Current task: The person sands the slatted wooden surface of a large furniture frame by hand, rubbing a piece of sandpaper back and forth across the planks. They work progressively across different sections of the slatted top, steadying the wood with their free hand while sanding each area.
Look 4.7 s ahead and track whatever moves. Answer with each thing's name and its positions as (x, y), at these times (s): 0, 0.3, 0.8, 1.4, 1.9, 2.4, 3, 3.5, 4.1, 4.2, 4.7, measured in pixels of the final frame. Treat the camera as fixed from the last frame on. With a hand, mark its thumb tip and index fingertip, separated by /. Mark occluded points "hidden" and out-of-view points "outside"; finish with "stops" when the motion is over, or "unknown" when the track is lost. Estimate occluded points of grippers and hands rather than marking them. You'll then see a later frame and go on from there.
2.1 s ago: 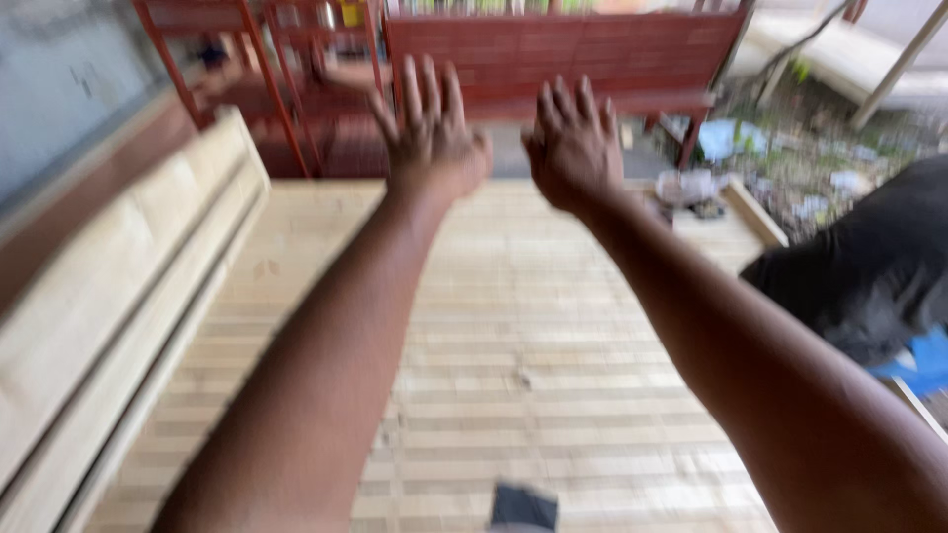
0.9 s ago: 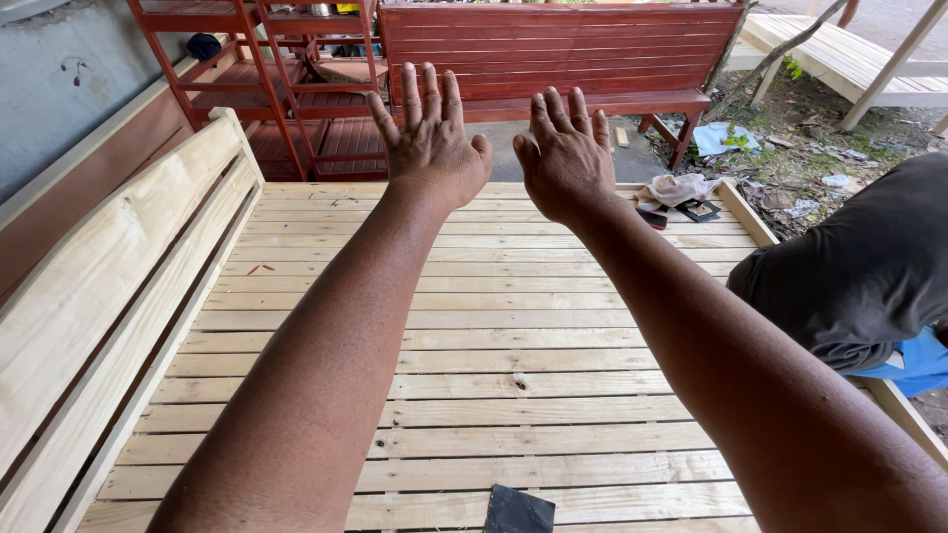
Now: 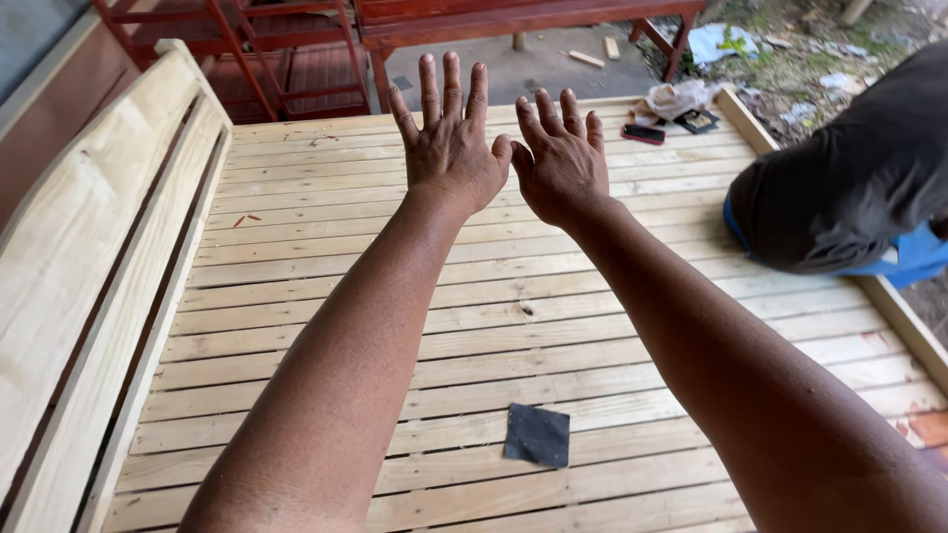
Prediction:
dark gray folded sandpaper: (536, 435) (536, 435) (536, 435) (536, 435) (536, 435) (534, 441) (513, 404) (464, 386) (441, 404) (386, 393) (378, 365)
left hand: (503, 137)/(477, 65) (502, 205)/(484, 139) (516, 294)/(501, 248) (518, 368)/(511, 327) (512, 368)/(512, 333) (521, 327)/(523, 299) (526, 364)/(534, 356) (451, 382)/(465, 356) (434, 405)/(439, 376) (395, 389)/(380, 361) (394, 346)/(387, 322)
right hand: (511, 146)/(525, 98) (509, 215)/(522, 172) (522, 301)/(530, 266) (533, 409)/(538, 364) (525, 446)/(521, 395) (525, 410)/(506, 392) (532, 342)/(536, 340) (517, 351)/(503, 333) (485, 352)/(488, 326) (486, 351)/(489, 326) (506, 343)/(506, 319)

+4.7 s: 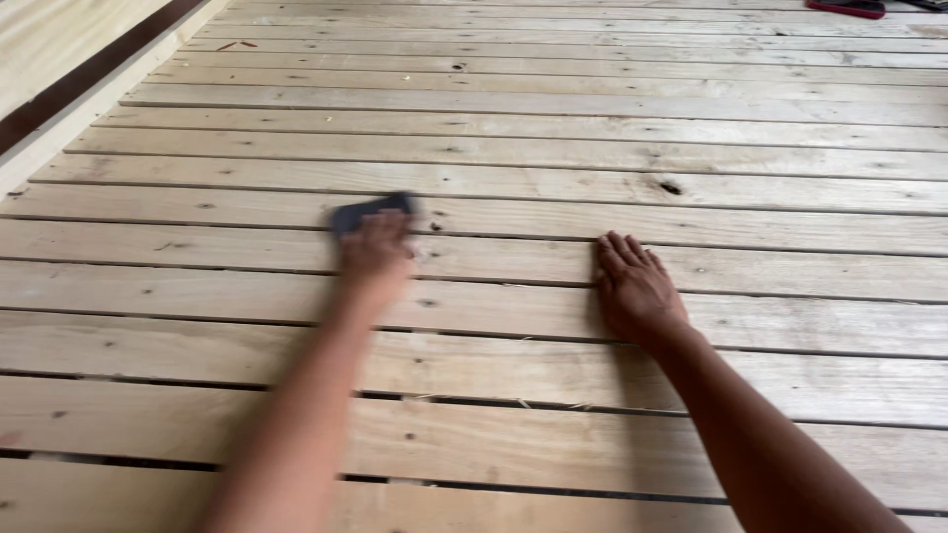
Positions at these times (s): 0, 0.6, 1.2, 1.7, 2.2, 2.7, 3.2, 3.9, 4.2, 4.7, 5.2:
dark gray folded sandpaper: (373, 221) (210, 220) (126, 214) (255, 182) (42, 192) (285, 239) (205, 250) (300, 267) (103, 290) (97, 297) (86, 264)
left hand: (414, 242)/(409, 205) (293, 235)/(282, 198) (225, 234)/(223, 197) (348, 203)/(352, 164) (125, 194)/(119, 165) (358, 247)/(360, 212) (289, 254)/(291, 222) (362, 280)/(370, 245) (194, 289)/(176, 251) (196, 285)/(177, 254) (179, 273)/(168, 239)
right hand: (602, 271)/(604, 235) (447, 262)/(462, 228) (389, 270)/(404, 235) (394, 268)/(407, 233) (391, 270)/(403, 236) (408, 254)/(407, 226) (397, 267)/(394, 244) (381, 271)/(382, 240) (393, 270)/(383, 235) (399, 266)/(385, 234) (419, 259)/(415, 235)

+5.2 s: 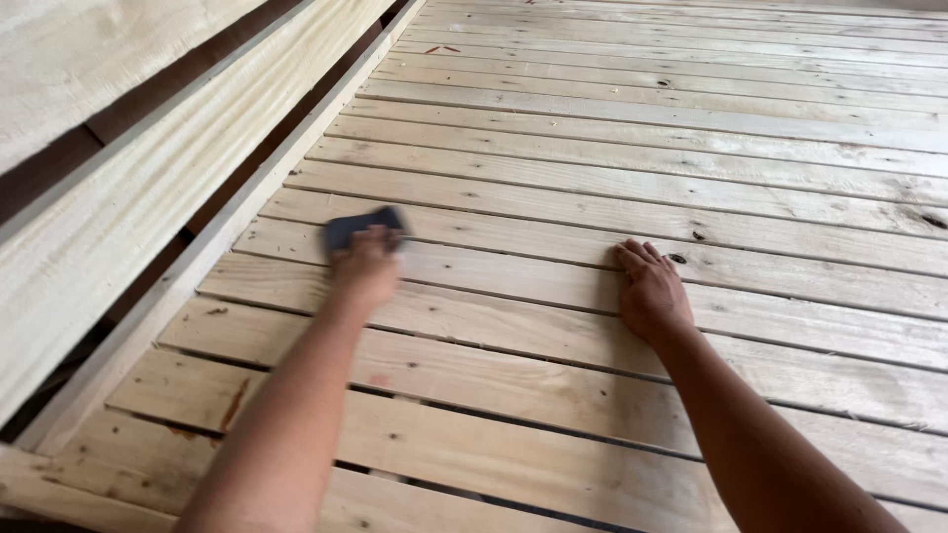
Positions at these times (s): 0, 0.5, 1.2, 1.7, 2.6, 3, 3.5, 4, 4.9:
dark gray folded sandpaper: (364, 235) (474, 239) (373, 232) (451, 220) (335, 269) (382, 220) (421, 220) (372, 189) (444, 260)
left hand: (399, 252)/(387, 221) (497, 253)/(496, 241) (365, 215)/(380, 223) (370, 209)/(321, 146) (348, 312)/(354, 257) (404, 246)/(403, 206) (462, 245)/(460, 204) (364, 153)/(372, 149) (460, 321)/(461, 248)
right hand: (624, 264)/(615, 241) (540, 261)/(540, 239) (387, 288)/(413, 272) (470, 227)/(467, 221) (419, 285)/(441, 251) (420, 284)/(438, 252) (477, 254)/(507, 227) (485, 250)/(499, 229) (485, 258)/(498, 238)

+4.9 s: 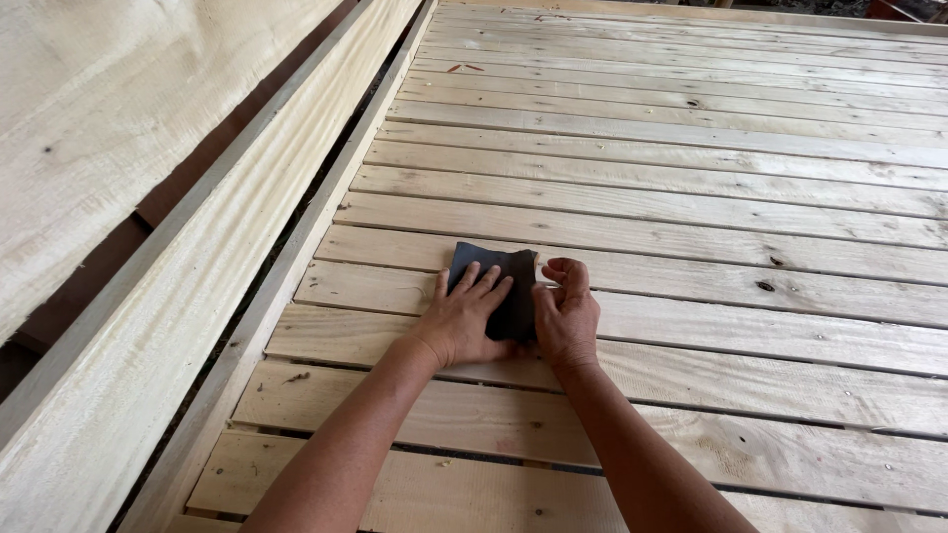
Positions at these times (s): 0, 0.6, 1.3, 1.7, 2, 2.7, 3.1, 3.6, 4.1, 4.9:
dark gray folded sandpaper: (493, 290) (475, 241) (547, 250) (448, 214) (379, 216) (421, 248) (343, 257) (378, 246) (359, 244) (370, 256)
left hand: (513, 352)/(505, 275) (473, 243)/(482, 239) (574, 262)/(592, 236) (474, 222)/(487, 205) (410, 243)/(422, 207) (445, 273)/(449, 240) (398, 275)/(403, 249) (403, 273)/(407, 243) (391, 264)/(386, 233) (390, 277)/(406, 265)
right hand: (541, 287)/(553, 266) (573, 269)/(582, 250) (576, 269)/(579, 250) (561, 270)/(551, 264) (558, 270)/(546, 270) (569, 273)/(568, 256) (590, 286)/(588, 281) (582, 284)/(580, 286) (560, 296)/(583, 275) (619, 280)/(616, 269)

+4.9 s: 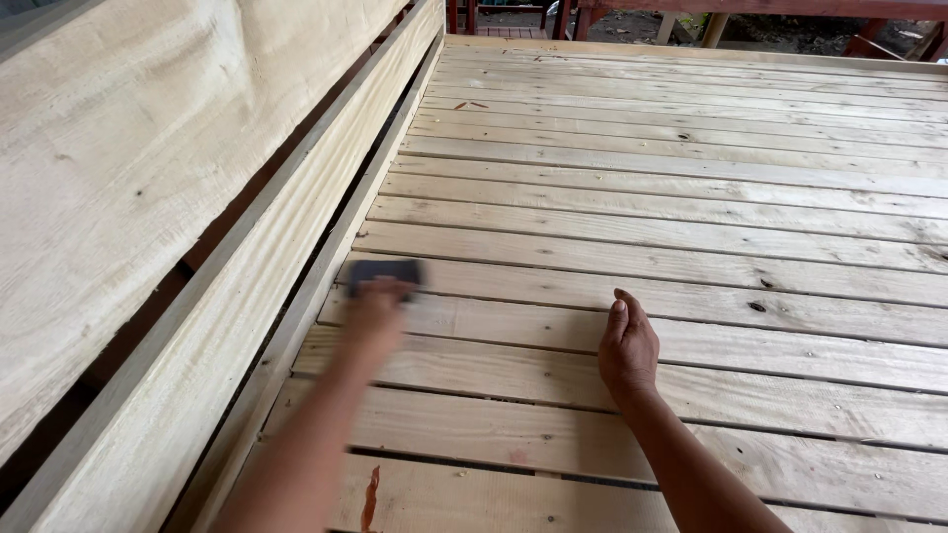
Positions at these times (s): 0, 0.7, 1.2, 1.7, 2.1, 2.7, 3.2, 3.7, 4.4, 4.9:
dark gray folded sandpaper: (382, 280) (373, 285) (409, 300) (454, 324) (550, 345) (544, 351) (546, 335) (450, 300) (578, 324) (471, 319)
left hand: (401, 300)/(416, 288) (405, 307)/(397, 281) (429, 326)/(431, 302) (465, 364)/(478, 325) (554, 373)/(561, 341) (550, 383)/(560, 351) (553, 357)/(556, 325) (475, 317)/(476, 285) (591, 336)/(598, 315) (492, 346)/(498, 314)
right hand: (619, 302)/(617, 292) (595, 301)/(588, 290) (600, 298)/(587, 292) (609, 300)/(592, 300) (612, 302)/(593, 304) (605, 306)/(591, 312) (601, 306)/(587, 311) (598, 307)/(584, 311) (634, 303)/(622, 283) (607, 303)/(593, 299)

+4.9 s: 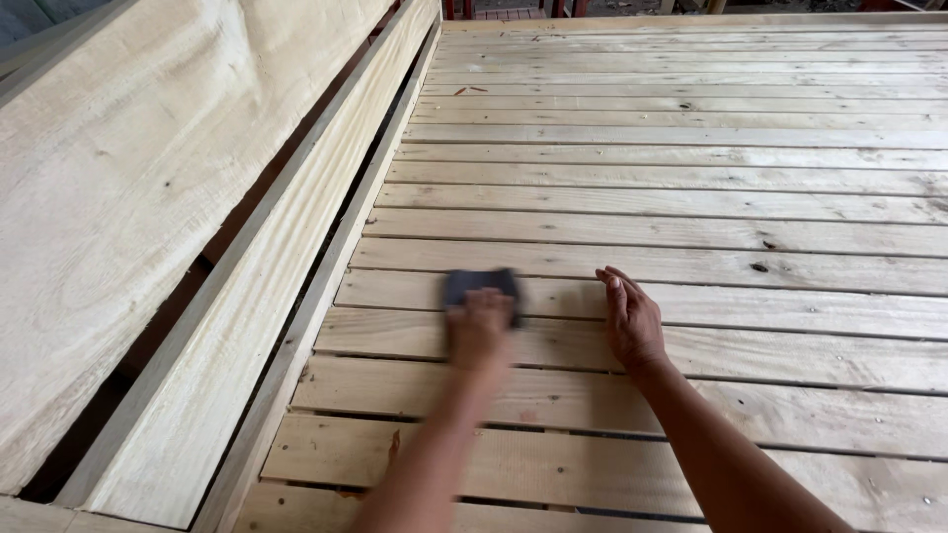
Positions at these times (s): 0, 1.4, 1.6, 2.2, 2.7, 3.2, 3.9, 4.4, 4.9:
dark gray folded sandpaper: (481, 299) (374, 293) (360, 344) (359, 341) (360, 367) (406, 362) (456, 323) (504, 339) (541, 350)
left hand: (503, 324)/(507, 293) (397, 322)/(397, 290) (373, 387)/(384, 343) (376, 384)/(385, 340) (374, 415)/(385, 363) (415, 412)/(426, 358) (471, 370)/(478, 319) (515, 384)/(527, 334) (552, 402)/(562, 352)
right hand: (612, 275)/(600, 272) (509, 326)/(520, 289) (508, 328)/(519, 290) (508, 327)/(516, 289) (510, 326)/(517, 289) (535, 334)/(533, 300) (590, 317)/(580, 297) (596, 314)/(590, 299) (619, 294)/(611, 284)

